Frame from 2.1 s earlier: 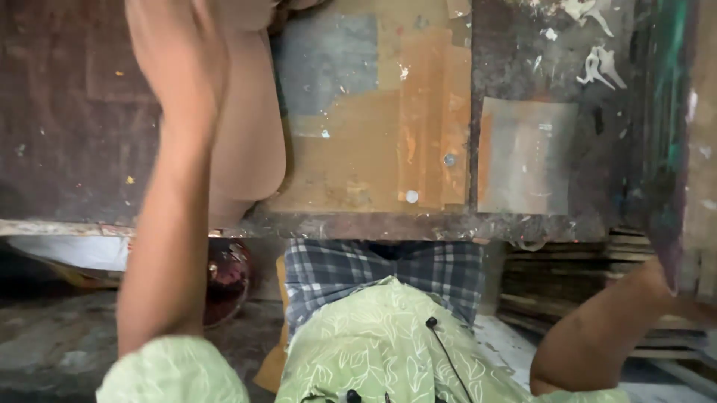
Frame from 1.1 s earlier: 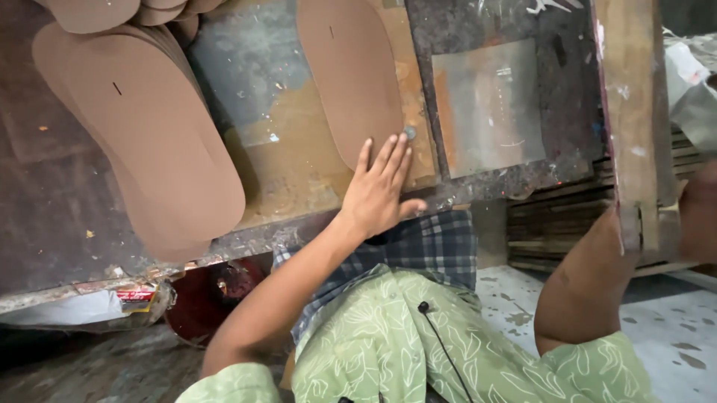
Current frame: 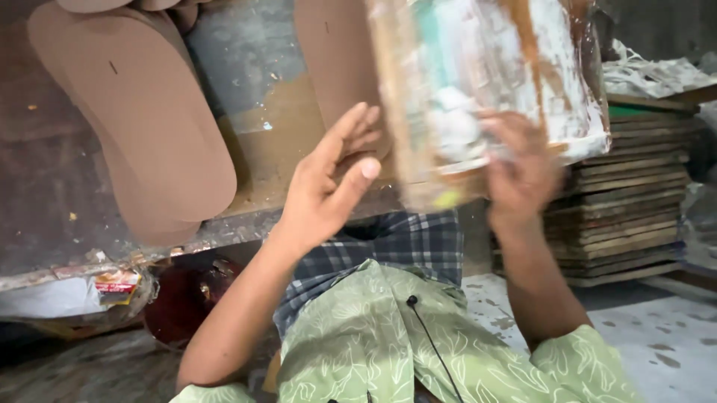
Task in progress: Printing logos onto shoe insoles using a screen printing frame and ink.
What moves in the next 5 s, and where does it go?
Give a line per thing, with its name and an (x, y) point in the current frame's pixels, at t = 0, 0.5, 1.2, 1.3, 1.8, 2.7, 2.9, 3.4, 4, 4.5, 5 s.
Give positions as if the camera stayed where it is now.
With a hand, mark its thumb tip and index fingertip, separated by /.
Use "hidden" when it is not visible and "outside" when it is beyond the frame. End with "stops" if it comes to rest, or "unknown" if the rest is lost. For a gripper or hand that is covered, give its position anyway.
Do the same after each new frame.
wooden screen printing frame: (493, 78) (432, 74) (427, 65) (432, 63) (572, 70) (563, 63) (548, 72) (576, 94) (609, 109) (566, 88) (455, 72)
small ink-covered squeegee: (482, 125) (372, 145) (386, 155) (401, 152) (643, 114) (620, 67) (615, 76) (645, 98) (668, 114) (646, 102) (398, 148)
brown insole: (151, 112) (151, 112) (151, 112) (151, 112) (151, 112) (189, 131) (228, 94) (276, 100) (347, 72) stops
left hand: (375, 166)/(366, 118) (328, 173)/(305, 147) (337, 171)/(321, 135) (341, 169)/(329, 130) (319, 102)/(309, 95) (263, 182)/(258, 153) (280, 167)/(281, 140) (329, 164)/(325, 137) (416, 185)/(395, 130) (319, 154)/(291, 130) (346, 158)/(326, 140)
right hand: (497, 146)/(500, 116) (381, 151)/(368, 137) (401, 174)/(387, 153) (415, 170)/(400, 148) (643, 149)/(658, 124) (612, 96)/(617, 52) (635, 109)/(641, 76) (660, 126)/(681, 98) (675, 146)/(675, 122) (649, 123)/(668, 95) (410, 159)/(399, 140)

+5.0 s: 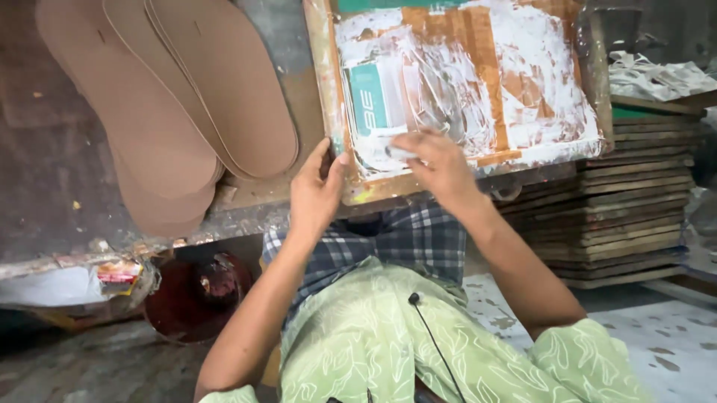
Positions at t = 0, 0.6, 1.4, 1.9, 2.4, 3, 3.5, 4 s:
wooden screen printing frame: (462, 78) (458, 74) (536, 74) (565, 77) (587, 79) (599, 115) (537, 87) (463, 72)
small ink-covered squeegee: (401, 151) (372, 78) (613, 101) (632, 92) (647, 85) (679, 122) (563, 127) (399, 152)
brown insole: (230, 78) (230, 78) (230, 78) (230, 78) (252, 100) (360, 60) (372, 65) hidden
left hand: (348, 159)/(329, 140) (346, 179)/(323, 145) (327, 82)/(314, 69) unknown
right hand: (413, 162)/(402, 143) (381, 98)/(369, 85) (609, 145)/(629, 124) unknown

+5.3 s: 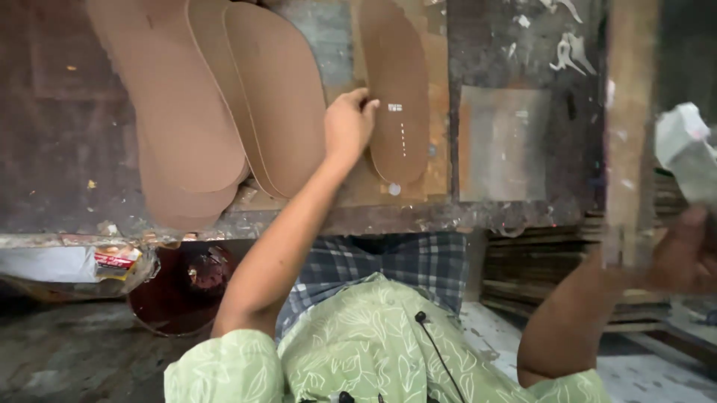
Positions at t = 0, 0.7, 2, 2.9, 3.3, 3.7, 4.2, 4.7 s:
wooden screen printing frame: (630, 123) (624, 123) (507, 102) (495, 96) (537, 100) (609, 116) (607, 116) (613, 146)
small ink-covered squeegee: (692, 162) (674, 129) (489, 156) (413, 173) (540, 161) (680, 164) (675, 129) (698, 166)
brown insole: (278, 98) (295, 101) hidden hidden (402, 66) (397, 84) hidden hidden
brown insole: (218, 67) (218, 67) (218, 67) (218, 67) (218, 67) (218, 67) (269, 86) (397, 63)
left hand: (370, 96)/(361, 88) (367, 187)/(345, 148) (393, 151)/(382, 126) (372, 174)/(364, 142) (409, 142)/(414, 105) (367, 95)/(360, 86) (283, 122)/(297, 86) (414, 137)/(432, 108)
right hand: (703, 204)/(695, 194) (700, 176)/(700, 154) (490, 167)/(494, 145) (417, 179)/(407, 169) (535, 178)/(537, 156) (682, 199)/(690, 175) (690, 187)/(675, 189) (702, 198)/outside

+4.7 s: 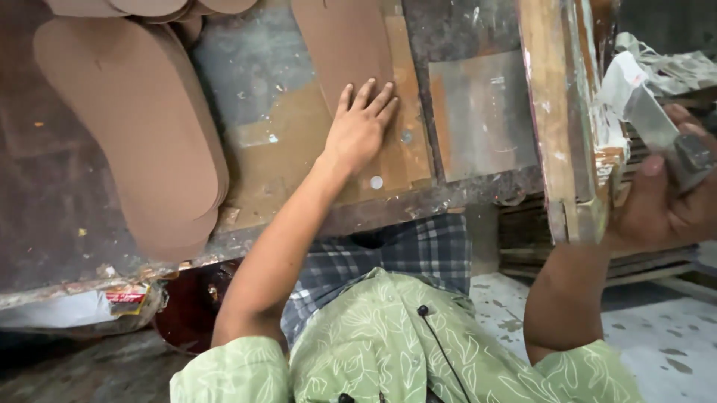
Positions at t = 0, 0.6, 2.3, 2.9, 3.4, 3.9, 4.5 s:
wooden screen printing frame: (566, 112) (518, 88) (548, 81) (569, 92) (585, 100) (605, 126) (489, 79)
small ink-covered squeegee: (652, 121) (545, 133) (621, 103) (642, 102) (658, 101) (677, 121) (468, 138)
brown insole: (345, 56) (344, 75) (344, 75) hidden hidden hidden hidden
brown insole: (137, 118) (137, 118) (137, 118) (137, 118) (314, 94) (361, 78) (336, 59)
left hand: (377, 129)/(391, 96) (396, 179)/(400, 139) (320, 88)/(303, 79) (153, 88)/(92, 73) (366, 157)/(351, 128) (396, 163)/(404, 136) (383, 164)/(373, 120)
right hand: (661, 153)/(686, 130) (557, 147)/(565, 124) (630, 143)/(647, 119) unknown

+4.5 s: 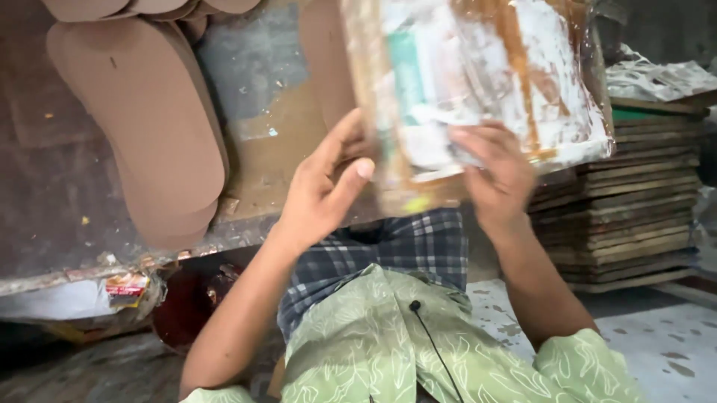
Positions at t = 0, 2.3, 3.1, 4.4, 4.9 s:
wooden screen printing frame: (479, 81) (604, 50) (566, 103) (448, 66) (441, 59)
small ink-covered squeegee: (459, 140) (665, 87) (647, 111) (366, 90) (403, 151)
brown insole: (146, 112) (146, 112) (332, 56) hidden (288, 54)
right hand: (476, 150)/(469, 125) (687, 156)/(684, 146) (655, 142)/(674, 117) (376, 107)/(361, 93) (418, 166)/(404, 145)

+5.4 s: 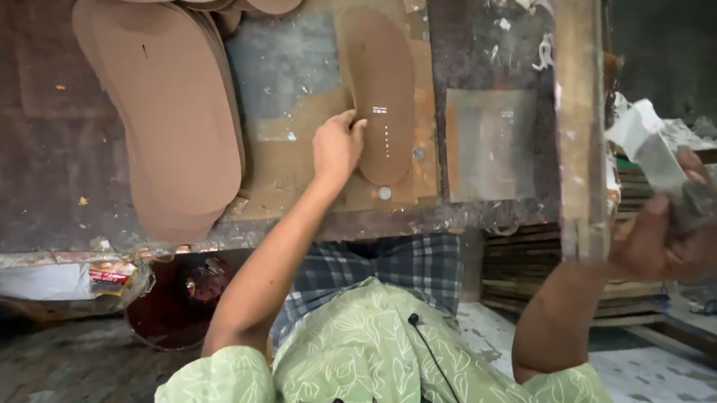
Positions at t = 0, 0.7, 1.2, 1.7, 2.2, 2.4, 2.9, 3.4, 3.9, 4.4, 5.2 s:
wooden screen printing frame: (583, 123) (601, 128) (595, 158) (608, 168) (592, 156) (591, 149) (483, 114) (481, 114) (478, 114) (477, 110) (476, 107)
small ink-covered squeegee: (659, 162) (655, 142) (675, 172) (687, 177) (678, 171) (677, 169) (484, 177) (423, 164) (425, 193) (420, 183) (417, 185)
brown insole: (170, 106) (192, 117) (377, 90) (399, 109) (395, 107) (397, 109) hidden hidden hidden hidden hidden
left hand: (361, 117)/(352, 109) (272, 170)/(217, 135) (429, 177)/(412, 133) (437, 223)/(428, 172) (433, 207)/(427, 156) (429, 228)/(428, 173) (369, 167)/(358, 154) (364, 167)/(353, 156) (372, 183)/(347, 156) (368, 189)/(349, 156) (371, 189)/(356, 153)
right hand: (662, 198)/(680, 178) (668, 206)/(669, 187) (683, 197)/(702, 174) (686, 201)/(692, 170) (684, 193)/(709, 175) (673, 191)/(700, 169) (479, 180)/(489, 161) (421, 173)/(425, 157) (436, 198)/(423, 182) (431, 190)/(423, 180) (432, 199)/(415, 179)

